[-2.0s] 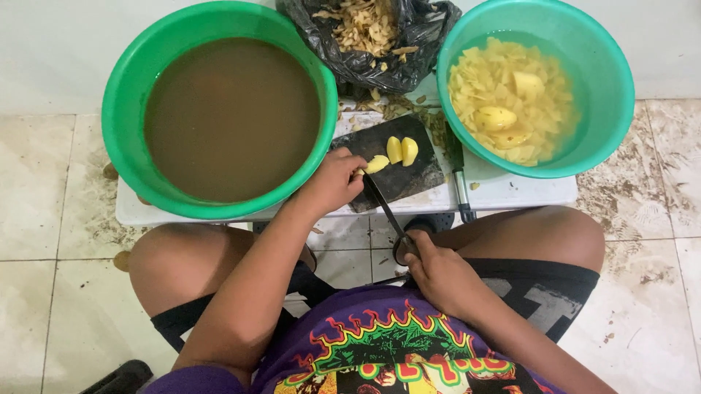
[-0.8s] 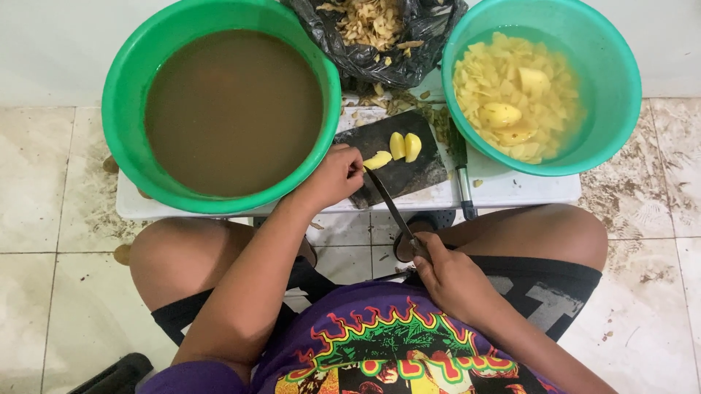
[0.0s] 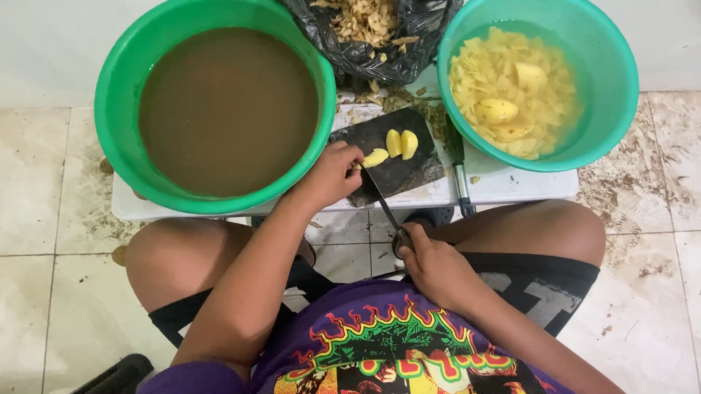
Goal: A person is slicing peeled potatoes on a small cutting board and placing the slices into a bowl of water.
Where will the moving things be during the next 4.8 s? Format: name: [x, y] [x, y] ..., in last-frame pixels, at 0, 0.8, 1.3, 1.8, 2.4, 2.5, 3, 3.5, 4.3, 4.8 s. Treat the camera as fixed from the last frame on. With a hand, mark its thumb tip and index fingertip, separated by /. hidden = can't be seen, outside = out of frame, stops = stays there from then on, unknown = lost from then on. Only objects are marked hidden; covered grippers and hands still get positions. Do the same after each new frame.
left hand: [355, 172]/[360, 166] [353, 173]/[352, 175] [352, 174]/[352, 177] [355, 174]/[352, 176] [355, 174]/[362, 167] [356, 174]/[361, 166] [356, 175]/[359, 166] [356, 176]/[360, 169] [352, 174]/[350, 177] [353, 175]/[354, 174]
right hand: [403, 250]/[405, 230] [414, 258]/[414, 236] [412, 259]/[414, 234] [415, 258]/[414, 237] [407, 251]/[406, 232] [410, 253]/[409, 234] [408, 250]/[409, 232] [412, 254]/[412, 234] stops

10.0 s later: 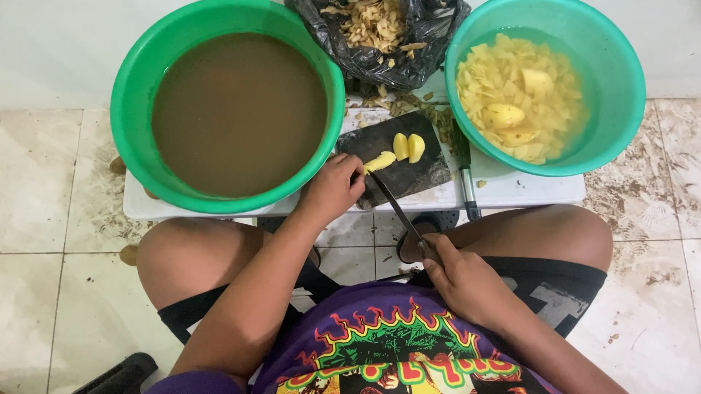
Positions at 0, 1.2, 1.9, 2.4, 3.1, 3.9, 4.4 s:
right hand: [426, 264]/[425, 242] [413, 251]/[411, 234] [418, 256]/[416, 236] [416, 253]/[415, 234] [422, 259]/[420, 239] [422, 257]/[419, 238] [417, 257]/[414, 238]

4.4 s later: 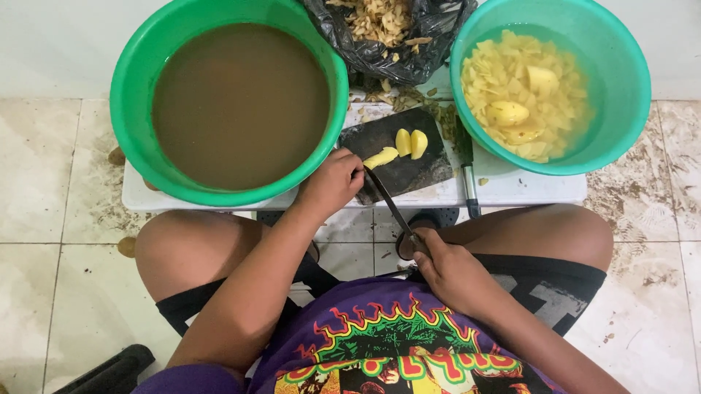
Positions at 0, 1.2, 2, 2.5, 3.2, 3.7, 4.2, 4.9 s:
knife with wooden handle: [402, 222] [414, 227] [436, 187] [435, 184] [422, 202] [413, 204] stops
thinly sliced potato wedge: [380, 159] [379, 160] [379, 159] [378, 159] [383, 171] [380, 179] [380, 178] [383, 169]
left hand: [360, 171]/[357, 174] [360, 175]/[364, 164] [363, 176]/[363, 164] [363, 176]/[361, 166] [371, 183]/[366, 166] [368, 176]/[369, 168] [379, 195]/[371, 167] [381, 190]/[367, 153]
right hand: [417, 254]/[414, 235] [434, 262]/[431, 242] [457, 216]/[458, 198] [463, 201]/[457, 190] [446, 222]/[438, 208] [443, 222]/[430, 212] [435, 222]/[425, 213] [439, 218]/[425, 210]

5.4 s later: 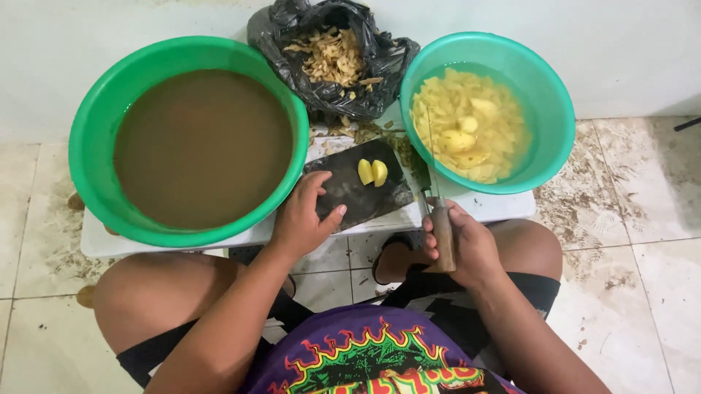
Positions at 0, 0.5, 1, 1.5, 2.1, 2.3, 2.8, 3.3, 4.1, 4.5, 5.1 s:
knife with wooden handle: [435, 195] [435, 186] [662, 89] [610, 94] [604, 94] [602, 92] [593, 92] [591, 92] stops
blunt peeled potato chunk: [484, 108] [484, 108] [484, 108] [484, 108] [477, 111] [487, 104] [511, 73] stops
speckled peeled potato piece: [456, 140] [456, 140] [473, 143] [490, 147] [507, 119] [517, 121] [517, 121] [533, 109] [532, 96] [534, 114] [534, 114]
flat peeled potato half: [470, 160] [470, 160] hidden hidden [487, 153] [488, 155] [505, 148] [525, 139] [527, 128] [527, 135] [527, 135]
left hand: [343, 208]/[329, 175] [363, 200]/[358, 172] [478, 152]/[478, 140] [475, 169]/[486, 145] [463, 115]/[482, 107] [465, 109]/[470, 104] [460, 169]/[472, 134] [478, 108]/[495, 97] [458, 174]/[469, 153] [463, 139]/[480, 125] [470, 172]/[482, 135]
right hand: [451, 215]/[428, 201] [450, 221]/[431, 200] [620, 130]/[629, 110] [584, 131]/[589, 116] [579, 132]/[587, 113] [577, 133]/[585, 113] [571, 132]/[579, 113] stops

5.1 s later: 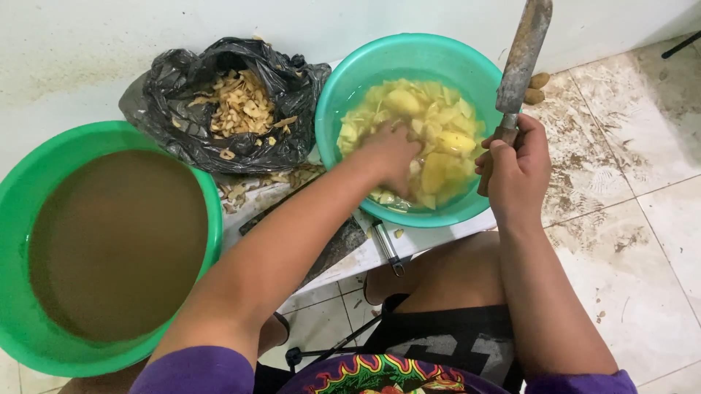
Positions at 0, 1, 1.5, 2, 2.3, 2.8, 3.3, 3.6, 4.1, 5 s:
knife with wooden handle: [512, 96] [505, 93] [504, 94] [501, 95] [499, 96] [500, 94] [498, 96] [499, 96] [499, 101] [341, 274]
peeled potato wedge: [311, 227] [311, 227] hidden hidden hidden hidden hidden hidden hidden [285, 245]
left hand: [409, 201]/[418, 151] [373, 131]/[387, 128] [397, 152]/[397, 157] [393, 186]/[399, 179] [415, 150]/[410, 131] [411, 142]/[406, 115] [400, 138]/[410, 131] [407, 149]/[415, 124] [322, 180]/[329, 165] [286, 252]/[286, 242]
right hand: [502, 146]/[507, 118] [494, 146]/[501, 118] [495, 147]/[501, 118] [494, 147]/[499, 119] [492, 148]/[496, 120] [492, 147]/[498, 119] [491, 148]/[496, 120] [491, 148]/[498, 121] [491, 150]/[496, 123] [356, 305]/[354, 272]

